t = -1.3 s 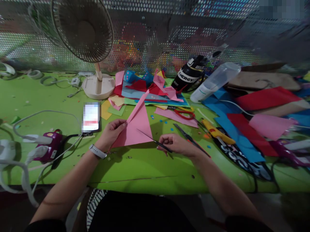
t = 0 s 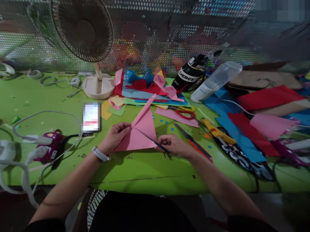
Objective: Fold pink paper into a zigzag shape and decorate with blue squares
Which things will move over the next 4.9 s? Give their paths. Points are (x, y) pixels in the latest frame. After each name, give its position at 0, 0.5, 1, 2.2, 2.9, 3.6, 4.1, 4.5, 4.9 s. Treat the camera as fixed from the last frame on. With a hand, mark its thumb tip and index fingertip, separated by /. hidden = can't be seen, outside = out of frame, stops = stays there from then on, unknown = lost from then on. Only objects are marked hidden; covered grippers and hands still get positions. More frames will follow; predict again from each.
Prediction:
folded pink paper: (140, 130) (141, 131) (132, 122) (136, 145) (135, 149) stops
black-handled scissors: (156, 143) (155, 143) (168, 137) hidden (162, 126) stops
left hand: (133, 127)/(133, 128) (134, 128)/(134, 129) (126, 121)/(126, 120) (130, 136)/(132, 136) (131, 141)/(132, 141) stops
right hand: (153, 152)/(159, 149) (153, 151)/(158, 149) (161, 140)/(165, 139) (158, 142)/(149, 137) (143, 149)/(142, 150) (139, 146)/(144, 148) (140, 144)/(143, 146) (141, 143)/(145, 147) (141, 144)/(146, 148)

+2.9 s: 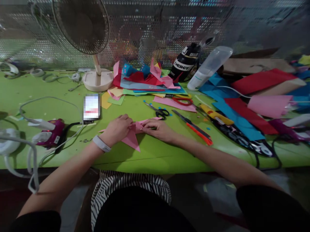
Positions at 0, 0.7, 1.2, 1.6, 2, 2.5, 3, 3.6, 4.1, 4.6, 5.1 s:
left hand: (130, 126)/(130, 126) (129, 125)/(131, 123) (128, 125)/(131, 124) (129, 127)/(131, 123) (129, 126)/(130, 124) (137, 137)/(133, 134) (135, 132)/(134, 131) (136, 134)/(132, 132) (136, 133)/(134, 131) (134, 133)/(134, 132) (133, 132)/(134, 132)
right hand: (141, 131)/(141, 133) (137, 129)/(142, 133) (138, 126)/(142, 130) (139, 126)/(143, 131) (140, 128)/(145, 132) (140, 126)/(143, 131) (139, 125)/(143, 130) (139, 124)/(142, 129) (137, 128)/(142, 131) (138, 125)/(143, 130) (139, 124)/(138, 123)

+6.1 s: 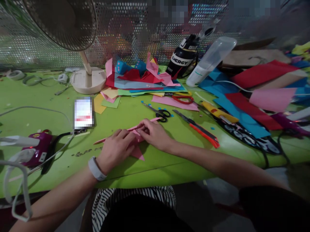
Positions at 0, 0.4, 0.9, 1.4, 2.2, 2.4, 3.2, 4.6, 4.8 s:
right hand: (136, 130)/(137, 130) (136, 130)/(136, 131) (140, 131)/(140, 129) (142, 134)/(144, 136) (139, 133)/(139, 134) (139, 132)/(139, 133) (140, 133)/(144, 137) stops

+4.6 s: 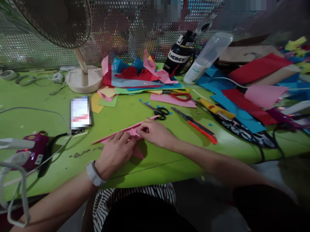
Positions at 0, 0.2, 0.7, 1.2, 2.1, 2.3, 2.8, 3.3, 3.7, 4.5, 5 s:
left hand: (133, 144)/(135, 140) (133, 144)/(135, 139) (133, 144)/(135, 139) (132, 144)/(134, 141) (133, 144)/(133, 141) (131, 144)/(133, 141) (135, 143)/(136, 138) (135, 143)/(135, 138) (136, 143)/(136, 137) (136, 143)/(134, 138) (140, 144)/(130, 137)
right hand: (137, 131)/(141, 135) (137, 131)/(141, 135) (136, 130)/(139, 134) (136, 130)/(138, 133) (137, 129)/(139, 131) (141, 132)/(139, 131) (142, 150)/(135, 134) (145, 153)/(138, 136) stops

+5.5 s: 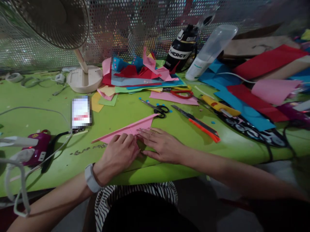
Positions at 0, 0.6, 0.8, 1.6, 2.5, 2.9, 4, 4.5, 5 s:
folded pink paper: (132, 131) (131, 132) (131, 132) (134, 132) (137, 134) (136, 134) (139, 133) (137, 132) (136, 131)
left hand: (138, 148)/(134, 144) (140, 150)/(135, 146) (139, 152)/(134, 147) (139, 152)/(133, 148) (140, 138)/(131, 150) (128, 142)/(127, 132) (136, 149)/(139, 129) (139, 145)/(138, 132) (138, 139)/(136, 129)
right hand: (143, 153)/(137, 138) (152, 147)/(149, 133) (146, 131)/(153, 136) (140, 137)/(152, 137) (138, 139)/(150, 138) (141, 141)/(150, 142) (146, 140)/(141, 140) (138, 136)/(145, 139) (139, 133)/(142, 135)

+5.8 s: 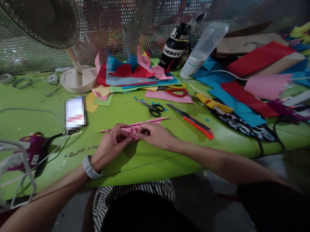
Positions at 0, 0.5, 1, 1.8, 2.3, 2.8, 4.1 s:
left hand: (133, 138)/(130, 129) (130, 132)/(132, 132) (131, 131)/(134, 130) (131, 136)/(134, 132) (137, 151)/(135, 135) (139, 157)/(136, 134) (139, 159)/(137, 133)
right hand: (135, 136)/(139, 137) (138, 131)/(137, 131) (139, 131)/(138, 131) (139, 136)/(136, 133) (141, 135)/(137, 131) stops

